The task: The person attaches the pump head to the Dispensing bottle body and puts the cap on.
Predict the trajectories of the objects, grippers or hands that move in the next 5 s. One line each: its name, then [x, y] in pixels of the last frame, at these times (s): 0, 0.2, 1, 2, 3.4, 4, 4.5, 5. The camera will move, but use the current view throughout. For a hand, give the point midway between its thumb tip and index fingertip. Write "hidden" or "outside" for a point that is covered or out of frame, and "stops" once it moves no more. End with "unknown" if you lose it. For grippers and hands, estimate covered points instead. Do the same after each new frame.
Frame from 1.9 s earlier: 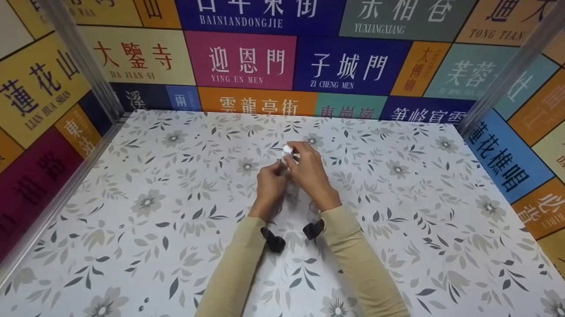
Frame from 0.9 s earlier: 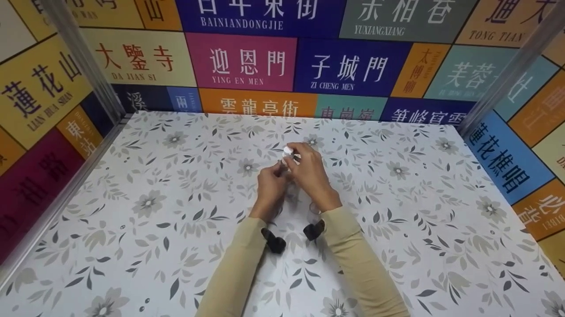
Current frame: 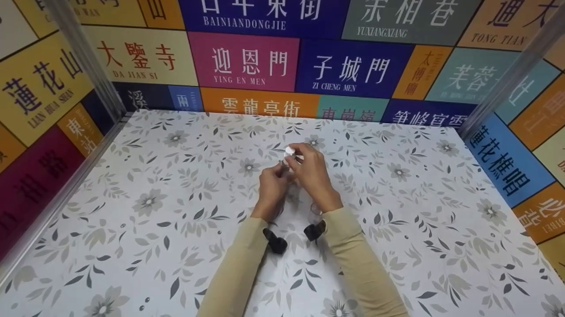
right hand: [294, 148] [293, 149] [294, 149] [310, 163] [320, 195] [320, 206] [322, 211] [322, 212]

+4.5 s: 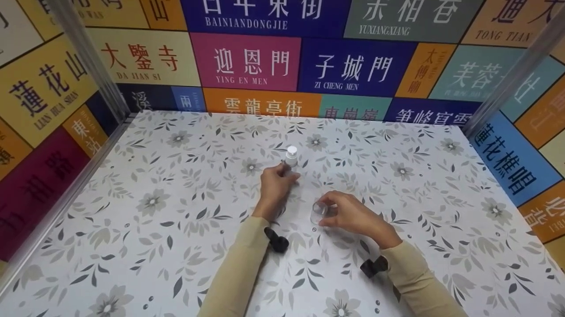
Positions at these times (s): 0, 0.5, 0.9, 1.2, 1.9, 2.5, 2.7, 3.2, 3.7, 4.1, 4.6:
clear plastic cap: [320, 212] [321, 212] [319, 209] [318, 204] [317, 191] [317, 172] [312, 167] [309, 158] [310, 153] [306, 145] [300, 137]
right hand: [325, 211] [325, 212] [322, 207] [322, 203] [324, 188] [324, 169] [320, 166] [314, 155] [317, 149] [310, 142] [306, 131]

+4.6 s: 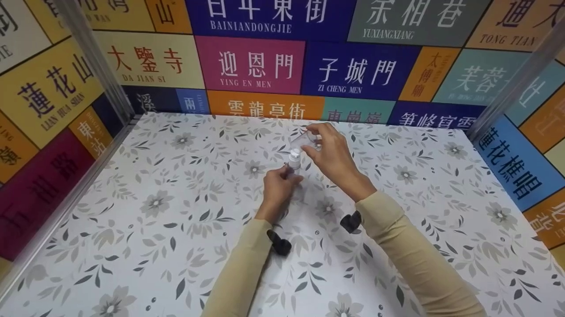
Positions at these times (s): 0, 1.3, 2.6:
clear plastic cap: [304, 140] [296, 151] [294, 156]
right hand: [310, 134] [298, 143] [297, 150]

